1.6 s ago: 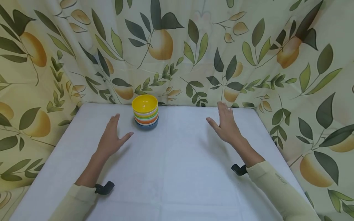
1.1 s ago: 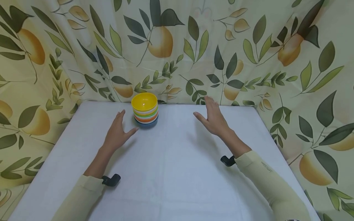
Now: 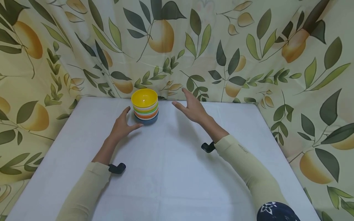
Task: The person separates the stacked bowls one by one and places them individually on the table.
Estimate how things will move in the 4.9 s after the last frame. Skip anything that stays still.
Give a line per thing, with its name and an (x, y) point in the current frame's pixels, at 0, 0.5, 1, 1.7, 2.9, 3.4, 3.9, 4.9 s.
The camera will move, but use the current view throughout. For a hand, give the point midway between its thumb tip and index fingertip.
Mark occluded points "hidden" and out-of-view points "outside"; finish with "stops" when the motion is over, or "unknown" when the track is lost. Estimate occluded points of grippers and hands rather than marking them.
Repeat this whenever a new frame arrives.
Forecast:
left hand: (142, 115) (144, 115) (146, 114) (148, 114) stops
right hand: (184, 95) (172, 93) (161, 93) (154, 98) (153, 99) (153, 98) (153, 97) (155, 93)

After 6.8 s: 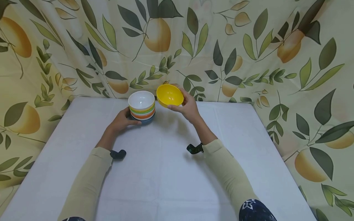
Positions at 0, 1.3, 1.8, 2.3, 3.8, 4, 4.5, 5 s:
yellow bowl: (170, 96) (171, 107) (171, 110) (171, 112) stops
right hand: (178, 96) (178, 108) (178, 110) (178, 112) (180, 112) (182, 109) (173, 97) (152, 98)

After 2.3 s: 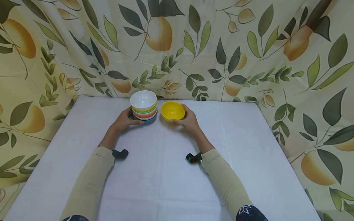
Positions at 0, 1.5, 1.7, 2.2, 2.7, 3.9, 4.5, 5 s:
right hand: (181, 112) (183, 112) (185, 109) (175, 96) (154, 98) (151, 99) (152, 96) (153, 96)

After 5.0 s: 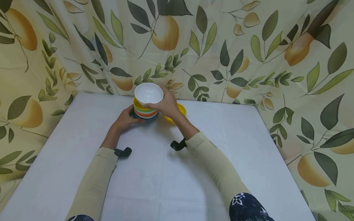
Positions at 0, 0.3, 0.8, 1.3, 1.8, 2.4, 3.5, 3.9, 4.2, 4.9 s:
white bowl: (149, 94) (152, 93) (167, 96) (183, 101) (193, 106) (202, 105) (202, 111) stops
right hand: (156, 95) (159, 94) (172, 97) (189, 102) (199, 107) (208, 106) (208, 113) (208, 114) stops

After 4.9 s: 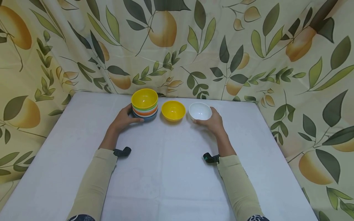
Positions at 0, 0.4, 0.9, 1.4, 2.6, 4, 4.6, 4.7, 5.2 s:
right hand: (207, 114) (209, 114) (209, 108) (197, 106) (171, 103) (152, 99) (153, 98) stops

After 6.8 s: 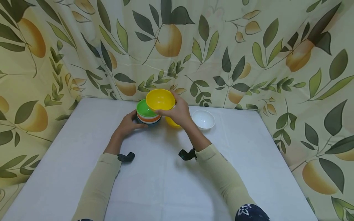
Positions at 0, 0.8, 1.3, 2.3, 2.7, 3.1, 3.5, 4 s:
yellow bowl: (160, 101) (174, 103) (181, 106) (197, 108) (203, 111) (209, 111) (215, 113) (222, 114)
right hand: (170, 100) (182, 103) (190, 104) (204, 108) (211, 110) (217, 112) (222, 113) (229, 114)

